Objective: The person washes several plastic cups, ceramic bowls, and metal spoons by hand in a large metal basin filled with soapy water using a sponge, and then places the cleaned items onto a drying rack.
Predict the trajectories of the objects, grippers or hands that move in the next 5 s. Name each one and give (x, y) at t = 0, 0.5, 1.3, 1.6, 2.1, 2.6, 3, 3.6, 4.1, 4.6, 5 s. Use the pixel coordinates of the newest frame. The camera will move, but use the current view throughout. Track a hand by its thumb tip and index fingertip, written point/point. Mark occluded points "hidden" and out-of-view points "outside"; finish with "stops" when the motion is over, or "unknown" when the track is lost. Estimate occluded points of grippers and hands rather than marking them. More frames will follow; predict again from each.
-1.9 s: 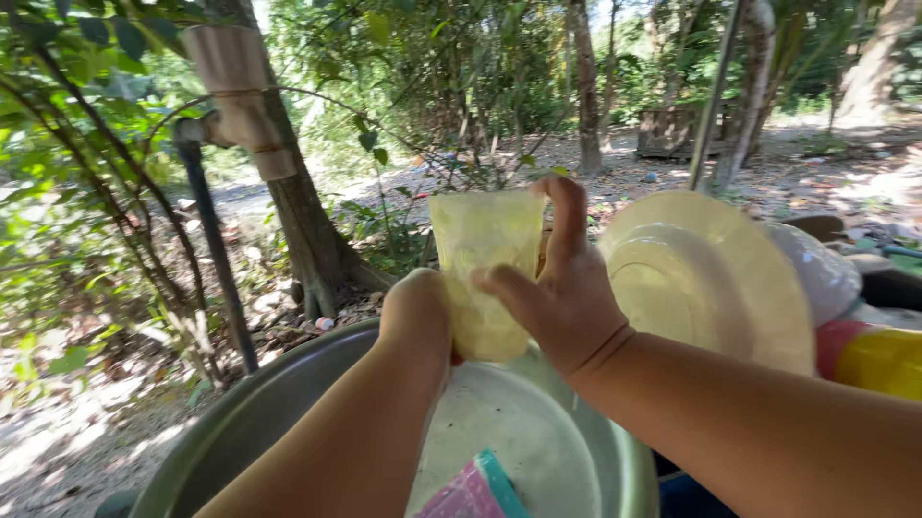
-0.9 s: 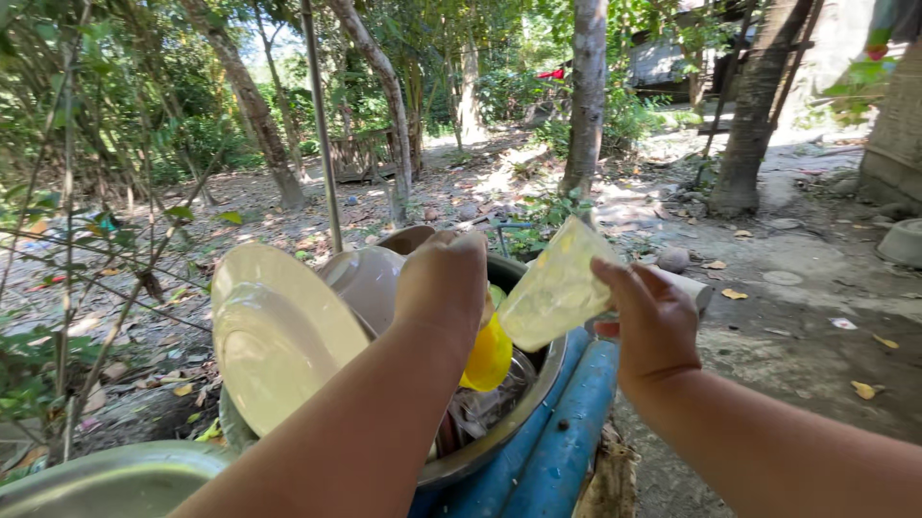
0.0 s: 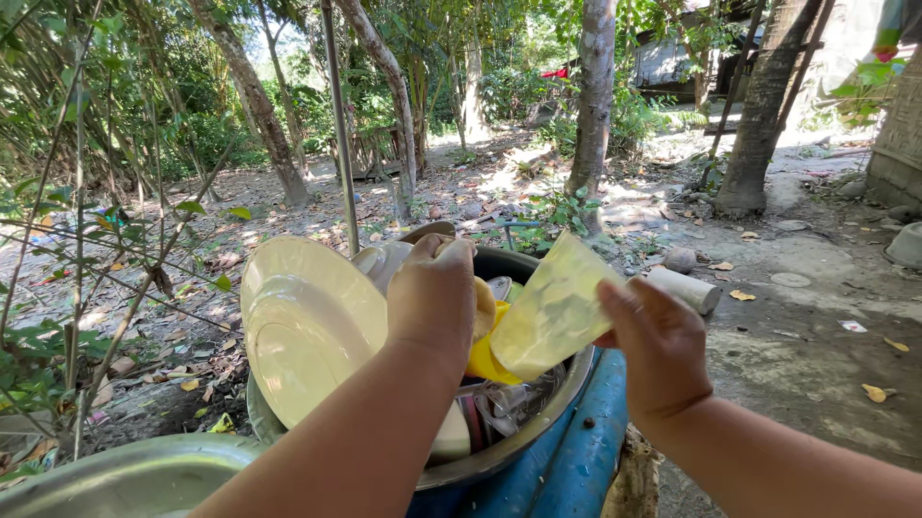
translucent pale yellow plastic cup: (556, 308) (525, 340) (511, 352) stops
yellow sponge: (483, 308) (478, 313) outside outside outside outside outside outside outside outside outside
left hand: (463, 245)/(462, 256) (461, 248)/(466, 255) outside outside outside outside outside outside outside outside outside
right hand: (603, 299)/(600, 294) (527, 392)/(536, 352) (105, 417)/(99, 352) outside/(104, 498) outside outside outside outside outside outside outside

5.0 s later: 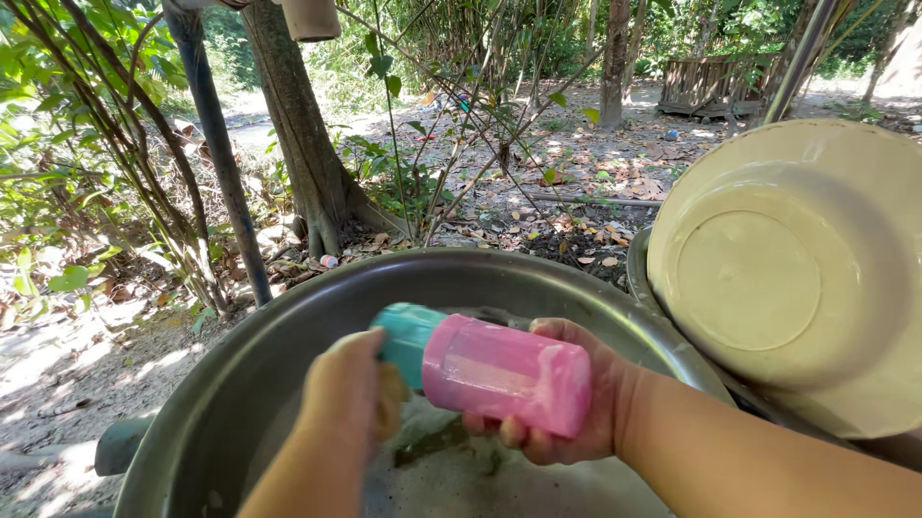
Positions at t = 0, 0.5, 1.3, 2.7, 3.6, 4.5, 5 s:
pink plastic cup: (507, 376) (514, 337) (530, 287) (527, 282) (602, 165) outside outside
teal plastic cup: (408, 341) (296, 402) stops
yellow sponge: (388, 399) (448, 279) (507, 184) (461, 244) hidden outside outside
left hand: (377, 328)/(387, 343) (496, 298)/(471, 259) (491, 147)/(501, 185) (490, 160)/(492, 177) (560, 202)/(606, 204) outside outside
right hand: (536, 327)/(461, 372) (504, 314)/(466, 306) (576, 240)/(493, 261) (566, 258)/(544, 290) (626, 216)/(682, 82) unknown

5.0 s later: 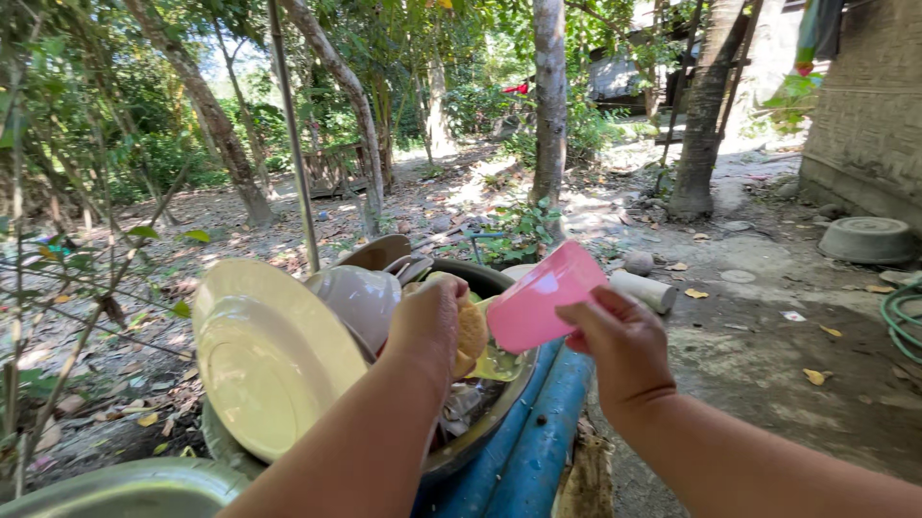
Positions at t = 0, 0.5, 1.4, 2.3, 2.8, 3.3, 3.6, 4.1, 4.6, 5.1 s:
pink plastic cup: (545, 299) (511, 346) (507, 338) stops
yellow sponge: (468, 334) (452, 351) outside outside outside outside outside outside outside outside
left hand: (461, 285)/(466, 300) (443, 302)/(453, 308) outside outside outside outside outside outside outside outside
right hand: (572, 308)/(580, 291) (529, 357)/(538, 330) outside outside outside outside outside outside outside outside

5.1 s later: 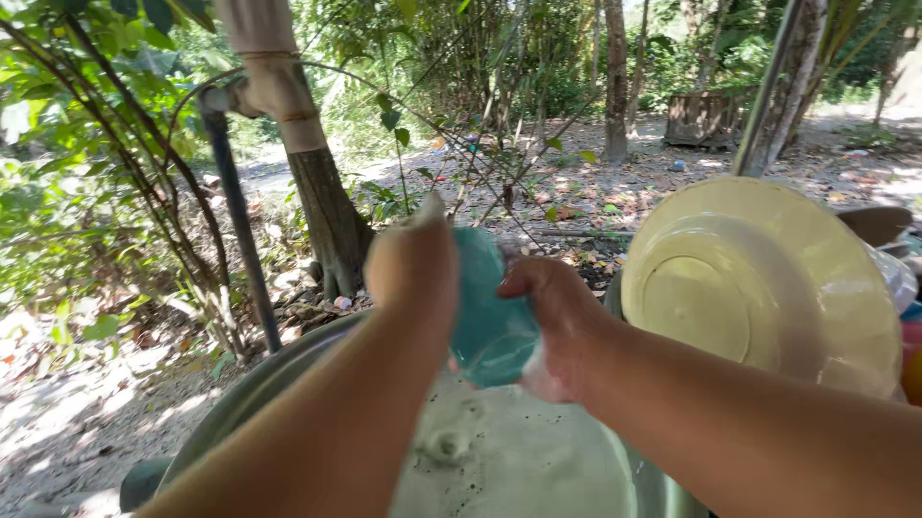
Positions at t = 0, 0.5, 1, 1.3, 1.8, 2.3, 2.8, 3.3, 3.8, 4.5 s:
teal plastic cup: (490, 309) (512, 268) (499, 260) (539, 284) (549, 296) (816, 187) outside outside outside outside
yellow sponge: (411, 212) (441, 186) (471, 247) (491, 288) (571, 236) (668, 173) outside outside outside outside
left hand: (426, 203)/(438, 234) (436, 162)/(449, 194) (441, 166)/(439, 199) (523, 194)/(524, 255) (519, 245)/(520, 251) (656, 109)/(640, 124) outside outside outside outside
right hand: (504, 274)/(460, 272) (538, 258)/(458, 277) (537, 237)/(501, 253) (568, 230)/(557, 235) (573, 277)/(555, 304) (850, 135)/(800, 137) outside outside outside outside

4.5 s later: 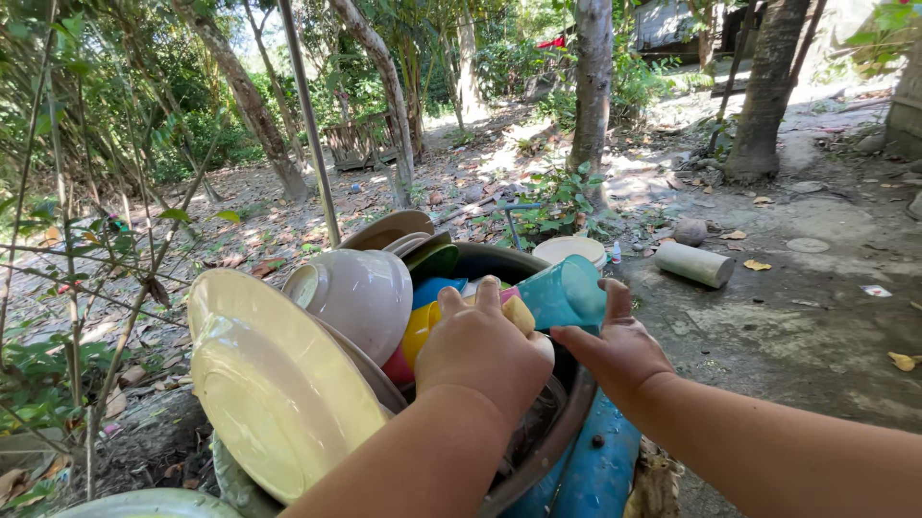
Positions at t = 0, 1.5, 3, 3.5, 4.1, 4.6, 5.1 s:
yellow sponge: (517, 317) outside outside outside outside outside outside
right hand: (557, 330)/(606, 285) outside outside outside outside outside outside

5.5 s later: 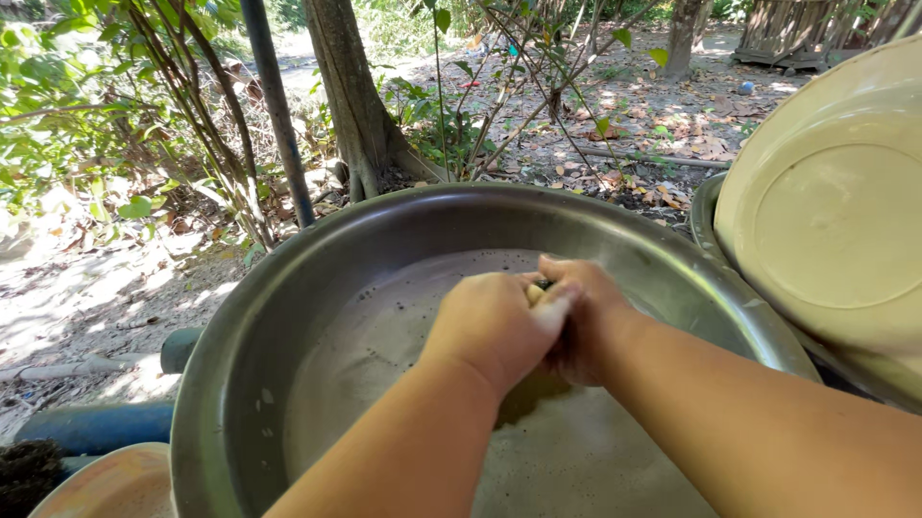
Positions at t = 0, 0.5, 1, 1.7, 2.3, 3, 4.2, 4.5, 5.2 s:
yellow sponge: (536, 294) (545, 286) (407, 285) (446, 294) (451, 262) (158, 336) (138, 377) (134, 387) (406, 273)
small dark brown ceramic bowl: (547, 291) (555, 295) (492, 308) (499, 297) (506, 319) (281, 290) (190, 374) (274, 344) (424, 296)
left hand: (571, 288)/(547, 317) (584, 295)/(541, 307) (379, 255)/(400, 256) (422, 241)/(461, 244) (482, 246)/(491, 273) (126, 303)/(133, 291) (152, 475)/(170, 481) (92, 340)/(123, 382) (433, 255)/(428, 255)
right hand: (544, 256)/(509, 282) (529, 250)/(494, 283) (514, 254)/(478, 265) (527, 238)/(495, 249) (541, 264)/(514, 297) (349, 204)/(232, 275) (260, 288)/(153, 346) (322, 264)/(221, 309) (426, 224)/(356, 259)

